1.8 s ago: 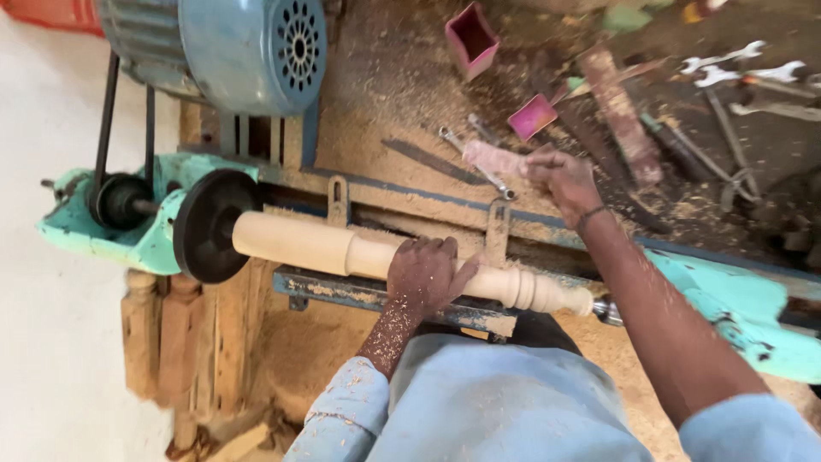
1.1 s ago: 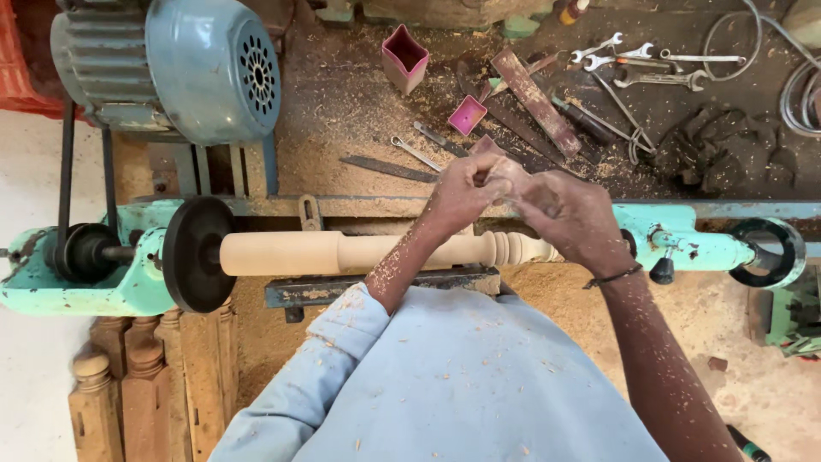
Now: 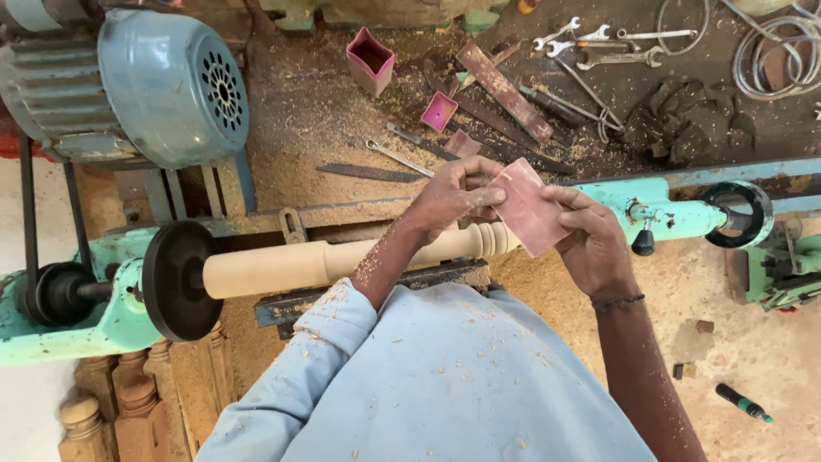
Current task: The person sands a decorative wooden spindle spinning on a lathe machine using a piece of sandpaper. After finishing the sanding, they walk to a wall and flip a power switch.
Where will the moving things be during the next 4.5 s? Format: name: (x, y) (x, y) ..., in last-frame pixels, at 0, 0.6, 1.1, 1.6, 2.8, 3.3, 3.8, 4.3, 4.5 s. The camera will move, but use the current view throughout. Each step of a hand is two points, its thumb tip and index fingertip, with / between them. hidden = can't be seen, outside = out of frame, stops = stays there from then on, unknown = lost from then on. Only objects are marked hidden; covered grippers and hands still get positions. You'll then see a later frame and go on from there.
pink sandpaper piece: (530, 207) (534, 200) (521, 199) (518, 214) (519, 227) (527, 217) (511, 228) (514, 225) (512, 221)
left hand: (503, 194)/(506, 178) (505, 173)/(518, 186) (511, 188)/(509, 178) (499, 182)/(519, 185) (512, 195)/(514, 188) (505, 179)/(518, 182) (515, 202)/(513, 195) (509, 203)/(512, 192) (510, 198)/(509, 193)
right hand: (566, 216)/(547, 194) (557, 191)/(546, 205) (535, 193)/(531, 177) (536, 200)/(528, 189) (524, 203)/(516, 185) (543, 199)/(527, 186) (532, 205)/(520, 190) (523, 208)/(522, 195) (523, 209)/(520, 197)

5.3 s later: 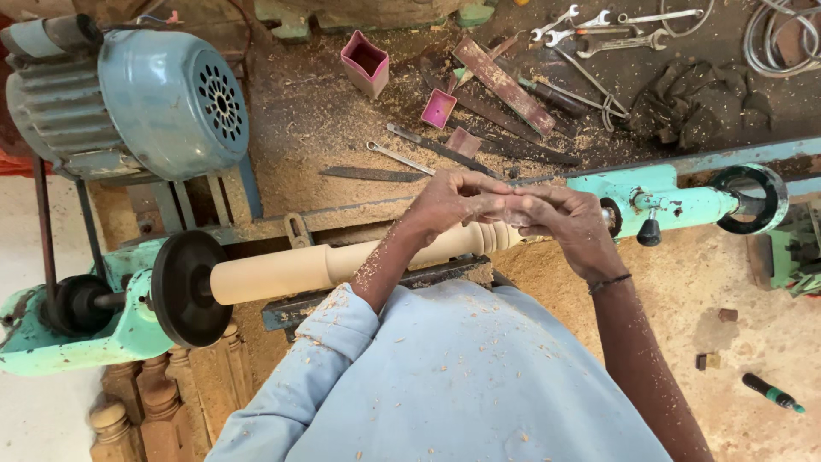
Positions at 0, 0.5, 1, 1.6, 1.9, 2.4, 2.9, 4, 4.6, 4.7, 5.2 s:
pink sandpaper piece: (516, 209) (509, 215) (525, 202) (535, 186) (532, 179) (542, 207) (525, 213) stops
left hand: (502, 203)/(506, 193) (506, 205)/(505, 207) (510, 202)/(512, 195) (514, 192)/(520, 180) (516, 200)/(517, 183) (466, 197)/(459, 192) (462, 208)/(447, 196) (467, 221)/(444, 216) stops
right hand: (529, 202)/(519, 196) (525, 214)/(520, 203) (531, 207)/(527, 199) (548, 186)/(542, 183) (535, 189)/(528, 185) (538, 199)/(543, 220) (520, 210)/(537, 230) (522, 212)/(529, 206) (526, 214)/(530, 205) (526, 213)/(531, 205) (516, 213)/(534, 214)

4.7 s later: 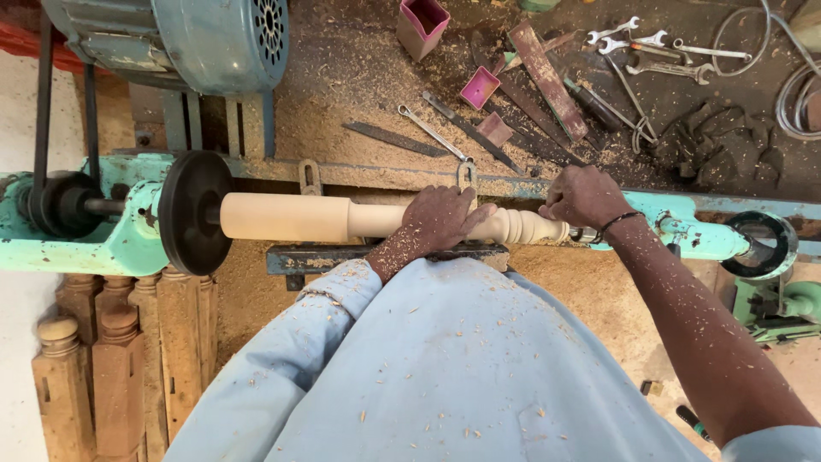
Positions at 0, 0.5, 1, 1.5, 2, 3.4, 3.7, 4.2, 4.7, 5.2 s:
pink sandpaper piece: (546, 210) (543, 211) (533, 208) (557, 204) (535, 215) (542, 219) (540, 218) (519, 220) (520, 193) (516, 208)
left hand: (492, 211)/(466, 204) (491, 213)/(467, 205) (493, 214)/(467, 208) (492, 218)/(469, 207) (494, 223)/(473, 207) (494, 224)/(477, 207) (495, 224)/(478, 208) (515, 210)/(509, 193) (509, 174)/(514, 178) (512, 185)/(511, 190)
right hand: (546, 214)/(552, 207) (537, 212)/(553, 217) (529, 208)/(545, 219) (557, 203)/(562, 201) (541, 217)/(539, 211) (537, 222)/(550, 211) (537, 221)/(547, 214) (517, 225)/(522, 217) (534, 223)/(555, 209) (518, 235)/(504, 205)

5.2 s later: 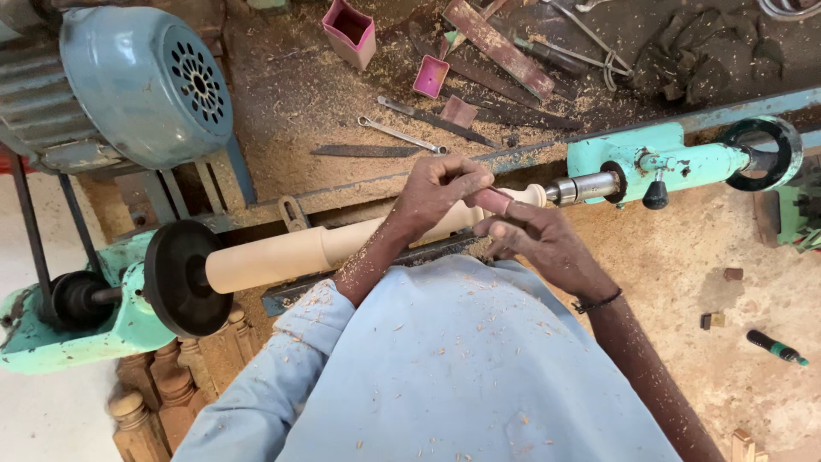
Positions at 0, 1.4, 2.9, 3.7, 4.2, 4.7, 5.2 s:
pink sandpaper piece: (491, 200) (528, 201) (511, 201) (537, 212) (532, 228) (539, 231) (529, 199)
left hand: (483, 178)/(485, 182) (471, 183)/(463, 166) (511, 175)/(502, 182) (534, 200)/(535, 196) (527, 235)/(533, 223) (516, 221)/(525, 214) (474, 171)/(479, 150)
right hand: (495, 229)/(479, 200) (525, 229)/(522, 182) (534, 218)/(513, 199) (556, 214)/(517, 223) (556, 214)/(523, 231) (571, 216)/(515, 235) (539, 208)/(519, 204)

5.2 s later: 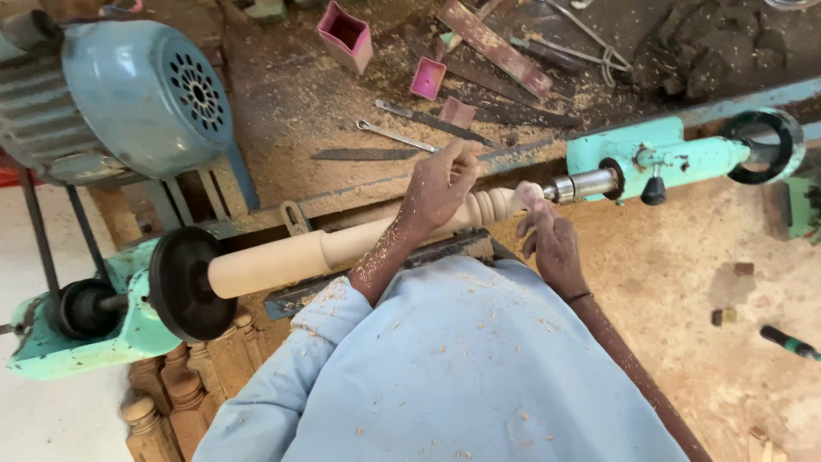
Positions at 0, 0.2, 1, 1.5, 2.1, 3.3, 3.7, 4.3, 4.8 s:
pink sandpaper piece: (530, 196) (525, 196) (522, 196) stops
left hand: (473, 171)/(477, 150) (491, 196)/(498, 171) (502, 225)/(506, 199) (503, 222)/(501, 203) (502, 219)/(498, 203) (505, 222)/(500, 210) (506, 223)/(505, 206) (500, 221)/(498, 207) (499, 220)/(502, 202)
right hand: (540, 205)/(520, 201) (527, 204)/(513, 197) (517, 199)/(512, 189) (513, 203)/(511, 187) (515, 197)/(493, 202) (521, 202)/(501, 203) (519, 201)/(512, 191) (519, 202)/(499, 196) (513, 208)/(516, 185)

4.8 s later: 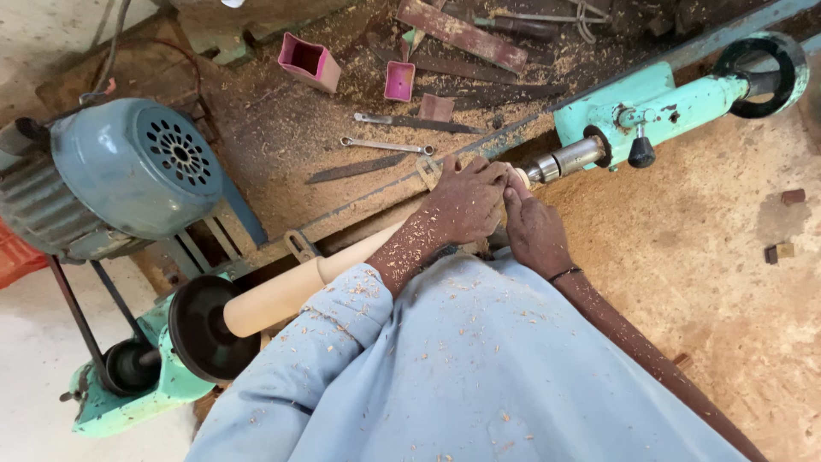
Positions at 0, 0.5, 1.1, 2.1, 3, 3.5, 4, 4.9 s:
pink sandpaper piece: (516, 182) (508, 188) (501, 195) (503, 192) (506, 186) (508, 184) (509, 186) (527, 184)
left hand: (497, 207)/(497, 187) (488, 209)/(490, 191) (471, 231)/(477, 202) (478, 224)/(483, 201) (478, 224)/(483, 204) (482, 218)/(487, 197) (482, 215)/(492, 189) (514, 187)/(519, 183)
right hand: (509, 193)/(511, 168) (505, 192)/(489, 190) (493, 202)/(490, 180) (496, 202)/(492, 178) (501, 199)/(499, 173) (505, 196)/(502, 178) (503, 194)/(501, 165) (546, 184)/(517, 196)

